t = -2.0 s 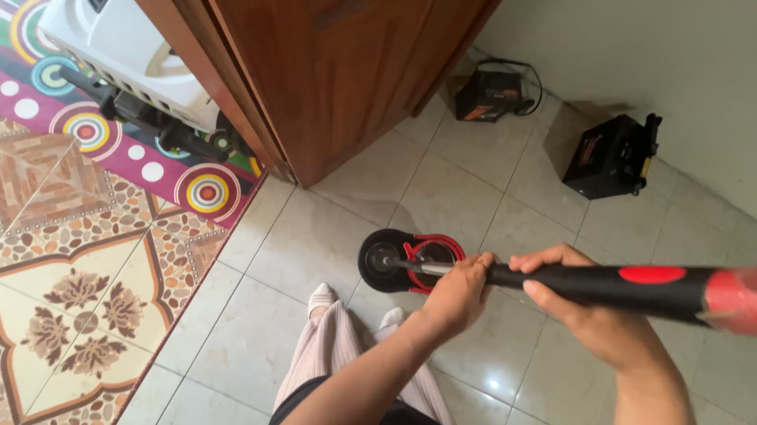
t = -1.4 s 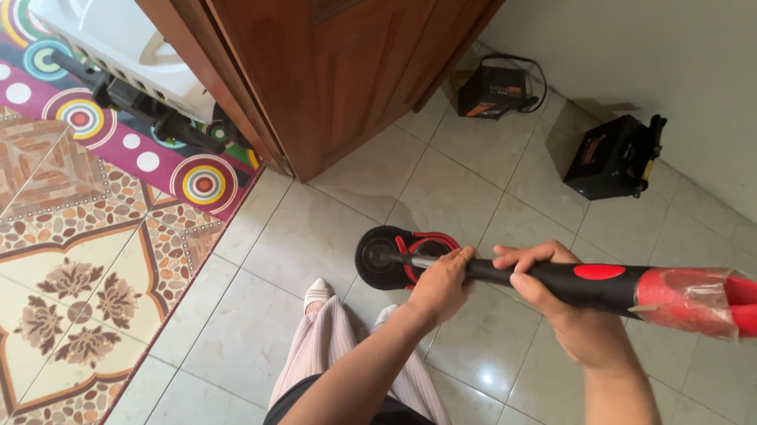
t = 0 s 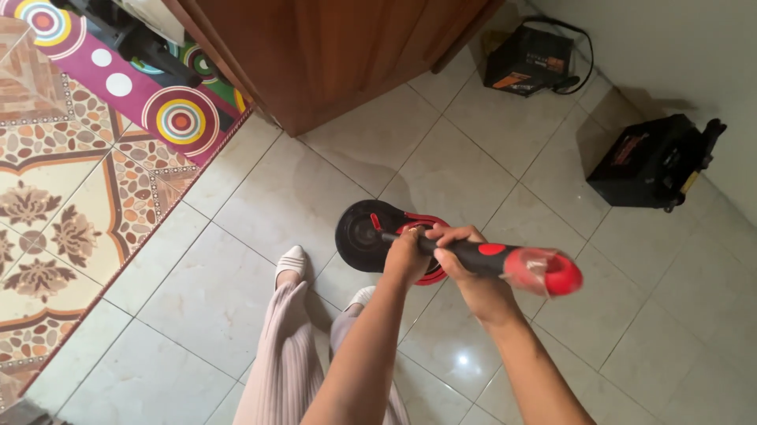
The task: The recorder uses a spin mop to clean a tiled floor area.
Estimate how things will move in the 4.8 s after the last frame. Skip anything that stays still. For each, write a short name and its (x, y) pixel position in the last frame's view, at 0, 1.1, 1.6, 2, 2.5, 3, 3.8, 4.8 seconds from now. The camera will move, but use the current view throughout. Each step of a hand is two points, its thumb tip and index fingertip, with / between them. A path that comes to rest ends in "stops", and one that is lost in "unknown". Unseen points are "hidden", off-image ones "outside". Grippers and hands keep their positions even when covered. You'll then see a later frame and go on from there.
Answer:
spin mop with black and red handle: (428, 246) (506, 208) (615, 218) outside (686, 212) (590, 219) (536, 249) (494, 212)
left hand: (429, 248)/(426, 234) (472, 215)/(481, 192) (557, 224)/(573, 193) (685, 236)/(707, 199) (624, 222)/(633, 189) (554, 225)/(562, 204) (526, 243)/(518, 226) (433, 266)/(417, 216)
right hand: (442, 254)/(442, 245) (539, 202)/(542, 195) outside/(752, 206) outside outside (678, 210)/(689, 204) (571, 244)/(585, 243) (514, 188)/(521, 185)

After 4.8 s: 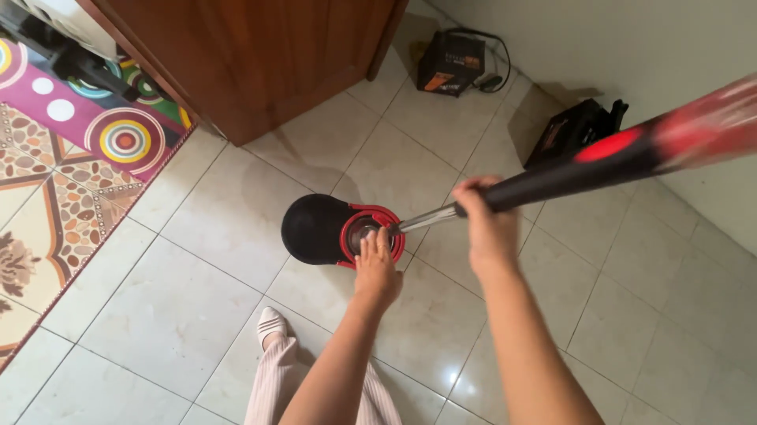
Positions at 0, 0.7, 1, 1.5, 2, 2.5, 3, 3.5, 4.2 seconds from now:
spin mop with black and red handle: (442, 214) (429, 233) (458, 242) (496, 268) (508, 274) (496, 258) (525, 226) (539, 201) (321, 245)
left hand: (398, 273)/(380, 224) (366, 252)/(364, 239) (379, 247)/(376, 241) (432, 238)/(400, 236) (427, 242)/(404, 241) (432, 237)/(395, 233) (452, 210)/(421, 206) (446, 187)/(423, 197) (254, 225)/(245, 233)
right hand: (459, 190)/(466, 187) (437, 225)/(440, 227) (504, 224)/(500, 235) (591, 263)/(580, 279) (630, 273)/(619, 292) (560, 245)/(557, 258) (656, 180)/(636, 228) outside/(728, 204) (362, 245)/(381, 320)

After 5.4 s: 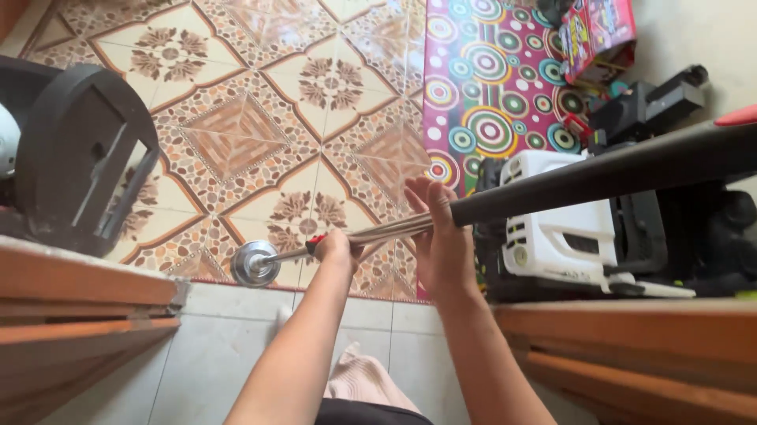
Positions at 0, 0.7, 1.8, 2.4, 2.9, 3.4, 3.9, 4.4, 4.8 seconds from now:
spin mop with black and red handle: (400, 228) (360, 150) (311, 67) (277, 30) (292, 31) (308, 3) outside outside outside
left hand: (341, 230)/(341, 233) (322, 146)/(303, 159) (303, 65)/(300, 65) (270, 6)/(270, 17) (291, 9)/(295, 15) (313, 5)/(316, 10) outside/(331, 3) outside outside
right hand: (441, 189)/(422, 183) (363, 140)/(376, 113) (319, 71)/(322, 70) (279, 48)/(296, 44) (294, 53)/(295, 62) (311, 7)/(315, 18) outside outside outside

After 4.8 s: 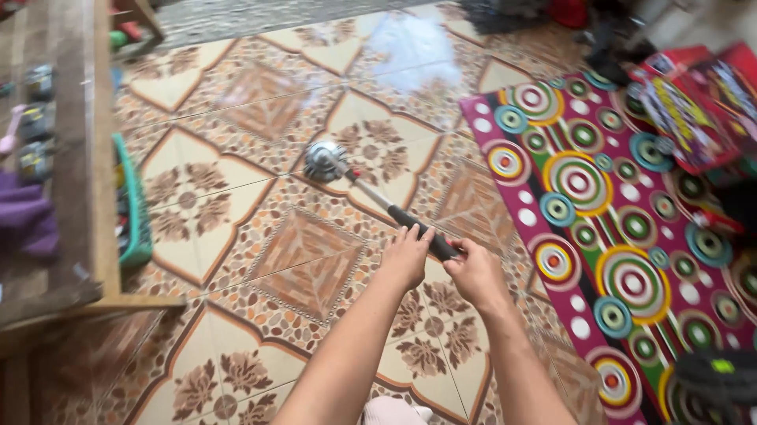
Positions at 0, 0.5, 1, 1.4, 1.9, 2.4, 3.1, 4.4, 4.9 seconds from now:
spin mop with black and red handle: (386, 205) (573, 310) (590, 327) (490, 261) (525, 314) (694, 419) (495, 309) (704, 406) (540, 295)
left hand: (415, 259)/(430, 228) (626, 350)/(636, 330) (637, 366)/(640, 349) (500, 283)/(502, 266) (528, 331)/(533, 320) outside (499, 325)/(504, 311) outside (529, 316)/(541, 303)
right hand: (446, 263)/(454, 241) (742, 394)/(756, 372) outside (595, 316)/(604, 290) (662, 386)/(667, 367) outside (624, 343)/(622, 346) outside (662, 367)/(665, 350)

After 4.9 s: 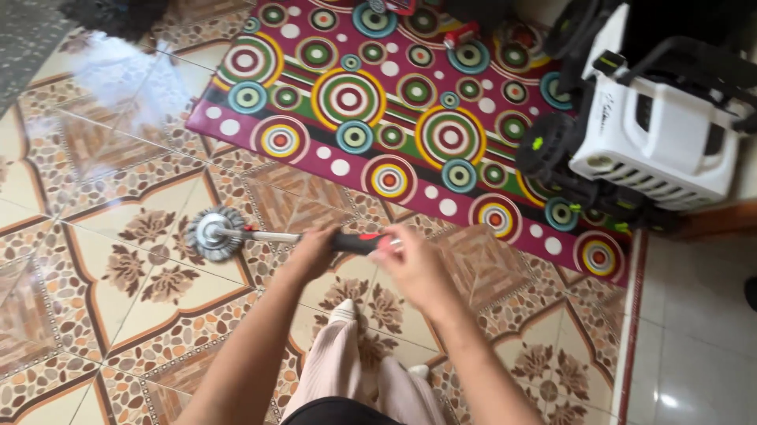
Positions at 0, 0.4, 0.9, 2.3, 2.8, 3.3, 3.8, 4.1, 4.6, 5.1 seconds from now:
spin mop with black and red handle: (293, 238) (257, 233) (440, 215) (374, 201) (491, 215) (417, 193) (333, 175) (341, 197) (425, 224) (421, 230)
left hand: (335, 248)/(341, 230) (294, 251)/(301, 240) (487, 233)/(496, 225) (422, 226)/(423, 203) (547, 243)/(555, 218) (461, 216)/(467, 199) (380, 195)/(381, 173) (384, 224)/(385, 203) (474, 240)/(475, 222) (472, 238)/(470, 222)
right hand: (373, 253)/(385, 231) (333, 259)/(340, 236) (582, 226)/(582, 213) (477, 222)/(486, 208) (642, 248)/(641, 234) (527, 212)/(535, 200) (413, 185)/(425, 172) (425, 220)/(434, 207) (544, 245)/(548, 231) (528, 237)/(530, 221)

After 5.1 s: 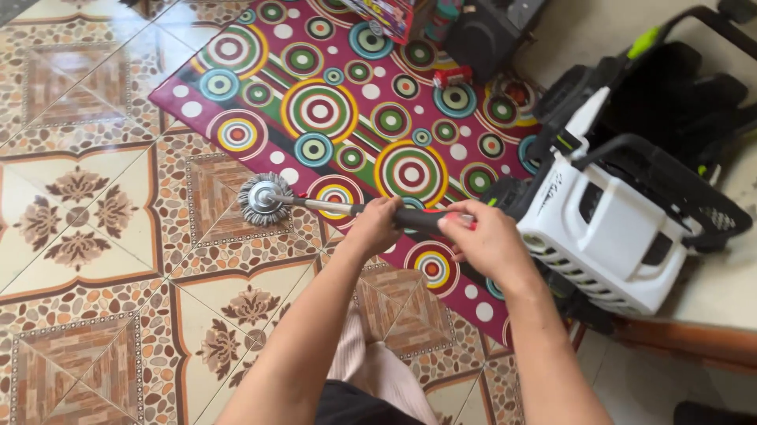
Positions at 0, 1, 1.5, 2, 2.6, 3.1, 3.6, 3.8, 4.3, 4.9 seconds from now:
spin mop with black and red handle: (345, 209) (384, 196) (423, 236) (340, 193) (222, 189) (356, 198) (421, 237) (467, 262) (544, 335) (425, 283)
left hand: (401, 226)/(401, 209) (448, 216)/(443, 193) (496, 264)/(504, 233) (392, 220)/(401, 204) (283, 217)/(267, 186) (426, 237)/(417, 203) (484, 273)/(475, 243) (528, 298)/(517, 267) (622, 376)/(602, 336) (478, 313)/(467, 278)
right hand: (441, 223)/(449, 210) (506, 201)/(502, 186) (578, 259)/(577, 247) (432, 237)/(434, 221) (291, 214)/(300, 197) (460, 234)/(467, 221) (546, 283)/(545, 268) (607, 318)/(603, 299) (728, 418)/(712, 389) (530, 346)/(526, 324)

